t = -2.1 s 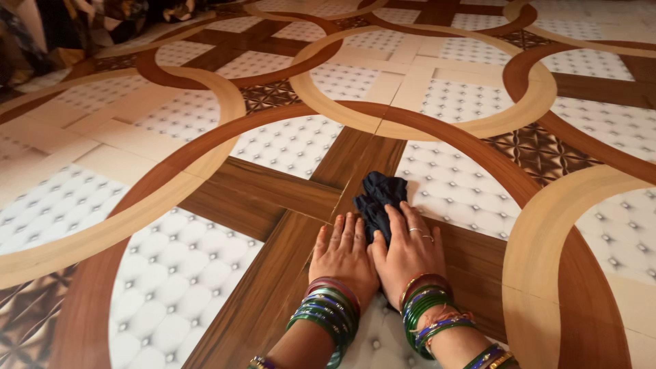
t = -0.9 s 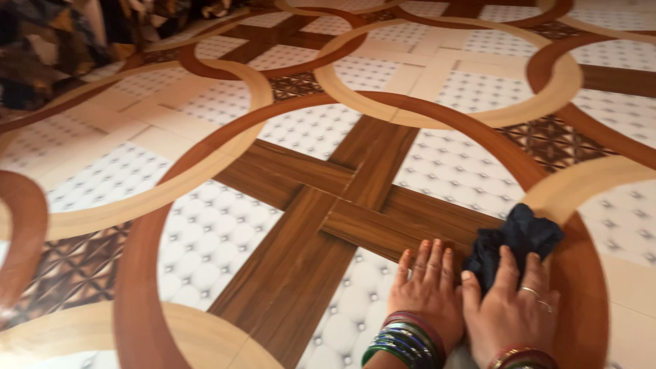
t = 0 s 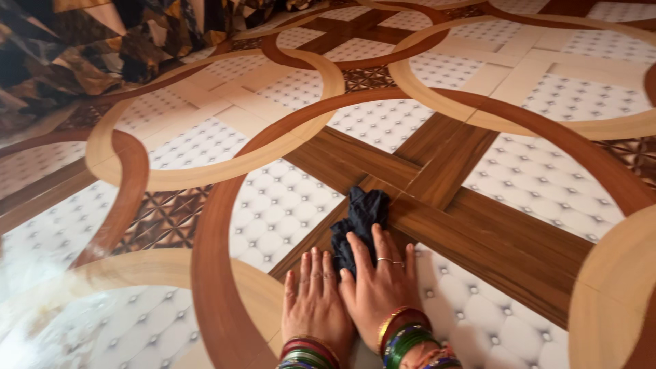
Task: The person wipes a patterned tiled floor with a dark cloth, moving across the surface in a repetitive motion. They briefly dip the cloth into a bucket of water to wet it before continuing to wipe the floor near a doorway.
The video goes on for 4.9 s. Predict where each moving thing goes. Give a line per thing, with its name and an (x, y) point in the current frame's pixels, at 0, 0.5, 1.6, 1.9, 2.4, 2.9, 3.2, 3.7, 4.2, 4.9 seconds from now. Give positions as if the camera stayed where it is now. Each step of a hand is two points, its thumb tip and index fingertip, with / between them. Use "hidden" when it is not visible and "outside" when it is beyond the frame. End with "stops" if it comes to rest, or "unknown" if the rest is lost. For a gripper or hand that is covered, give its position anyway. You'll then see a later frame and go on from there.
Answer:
dark navy cloth: (359, 223) (468, 221) outside outside outside outside outside outside hidden outside
left hand: (342, 285)/(322, 250) (452, 266)/(432, 231) (641, 304)/(621, 257) outside outside outside outside outside unknown
right hand: (344, 271)/(354, 227) (463, 259)/(484, 227) outside outside outside outside outside outside unknown

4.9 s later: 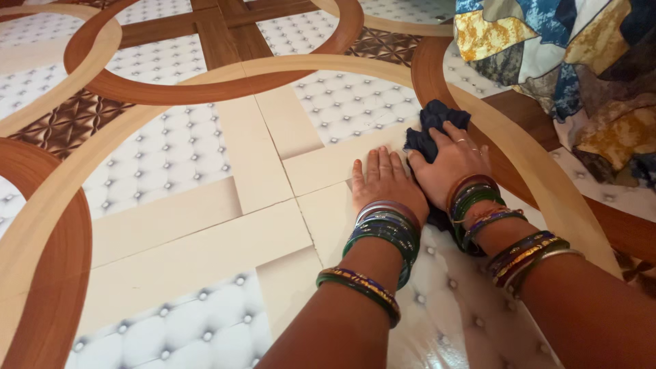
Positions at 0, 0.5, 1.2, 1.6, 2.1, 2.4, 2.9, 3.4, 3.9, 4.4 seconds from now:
dark navy cloth: (428, 138) (503, 185) (411, 161) (328, 158) (252, 143) (243, 140) (199, 159) (173, 168) (203, 157) (218, 163)
left hand: (407, 177)/(391, 149) (471, 215)/(448, 179) (374, 200)/(363, 170) (300, 203)/(292, 175) (235, 191)/(224, 167) (231, 184)/(216, 166) (189, 212)/(176, 189) (170, 223)/(155, 203) (203, 200)/(182, 184) (206, 207)/(178, 191)
right hand: (411, 151)/(435, 127) (477, 192)/(521, 169) (385, 184)/(420, 161) (307, 187)/(339, 159) (238, 172)/(261, 143) (235, 168)/(253, 144) (186, 189)/(199, 154) (171, 204)/(171, 176) (206, 184)/(212, 158) (211, 190)/(226, 166)

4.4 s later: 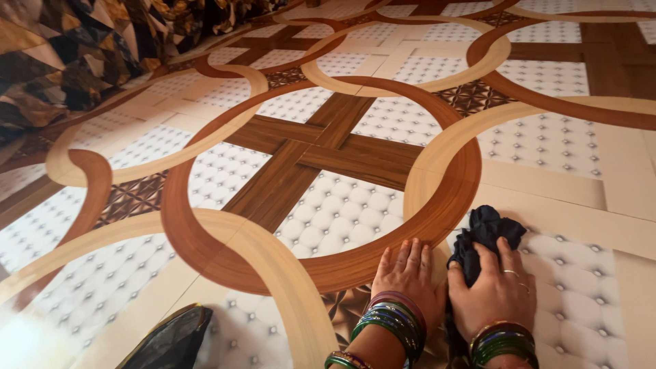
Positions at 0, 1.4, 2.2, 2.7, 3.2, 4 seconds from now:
dark navy cloth: (476, 241) (353, 204) (427, 211) (281, 197) (316, 176) (477, 232)
left hand: (444, 280)/(422, 242) (331, 228)/(317, 203) (336, 218)/(314, 192) (262, 225)/(245, 195) (290, 215)/(268, 196) (300, 227)/(280, 205)
right hand: (455, 264)/(480, 246) (334, 230)/(354, 211) (411, 226)/(440, 216) (268, 225)/(278, 199) (312, 188)/(317, 174) (459, 243)/(488, 224)

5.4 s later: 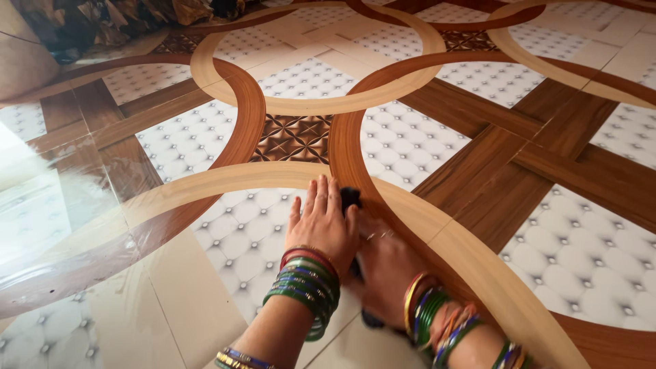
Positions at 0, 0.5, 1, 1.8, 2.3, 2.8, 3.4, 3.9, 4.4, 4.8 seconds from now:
dark navy cloth: (351, 201) (374, 268) (411, 140) (589, 152) (594, 195) outside (503, 226) (482, 236) (623, 285) (520, 210)
left hand: (352, 208)/(329, 177) (376, 207)/(350, 176) (436, 174)/(408, 151) (536, 201)/(503, 167) (560, 215)/(530, 180) (525, 237)/(503, 198) (448, 238)/(429, 193) (469, 257)/(449, 220) (514, 272)/(485, 227) (490, 229)/(465, 191)
right hand: (339, 272)/(349, 219) (365, 279)/(364, 239) (423, 178)/(412, 150) (581, 157)/(601, 146) (578, 204)/(604, 193) (631, 267)/outside (453, 250)/(490, 218) (473, 301)/(487, 244) (596, 301)/(645, 283) (489, 240)/(512, 206)

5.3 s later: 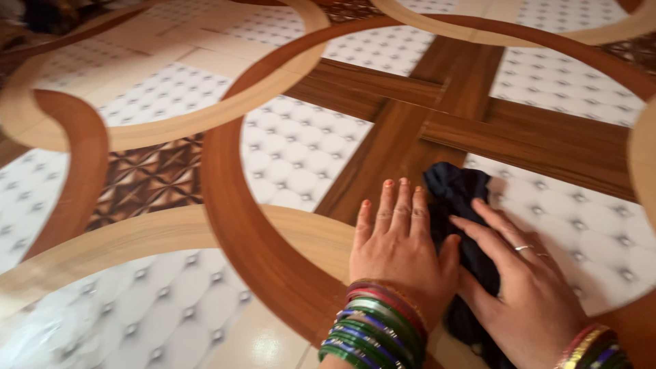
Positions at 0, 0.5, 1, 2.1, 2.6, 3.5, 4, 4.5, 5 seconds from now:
dark navy cloth: (461, 225) (444, 234) (494, 224) outside outside outside outside outside outside
left hand: (452, 237)/(412, 186) (420, 247)/(381, 194) (461, 238)/(431, 189) outside outside outside outside outside outside
right hand: (450, 269)/(455, 217) (427, 270)/(442, 211) (480, 263)/(500, 212) outside outside outside outside outside outside

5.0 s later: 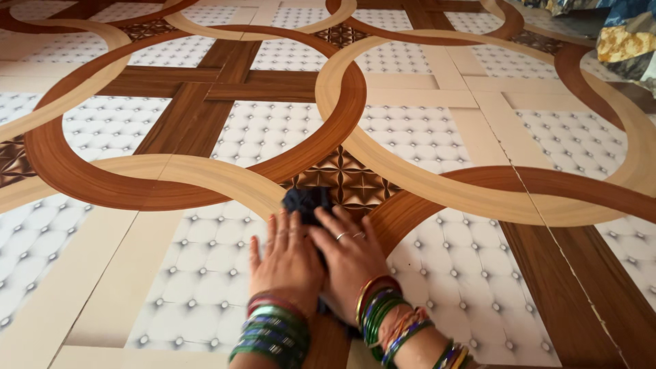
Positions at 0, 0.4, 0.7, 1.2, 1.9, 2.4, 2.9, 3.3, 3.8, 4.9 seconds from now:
dark navy cloth: (310, 209) (408, 189) (492, 209) (518, 225) (506, 223) (536, 233) (555, 246) (599, 313) (440, 208) (533, 179)
left hand: (308, 242)/(291, 211) (404, 219)/(381, 190) (452, 241)/(427, 207) (466, 248)/(443, 210) (472, 244)/(445, 205) (490, 263)/(461, 223) (532, 275)/(507, 228) (535, 293)/(509, 242) (428, 250)/(413, 208) (540, 221)/(515, 188)
right hand: (317, 270)/(314, 227) (405, 230)/(408, 197) (481, 234)/(492, 210) (485, 248)/(506, 225) (499, 255)/(506, 224) (503, 265)/(528, 241) (549, 279)/(560, 252) (568, 337)/(602, 321) (427, 260)/(434, 212) (516, 206)/(528, 183)

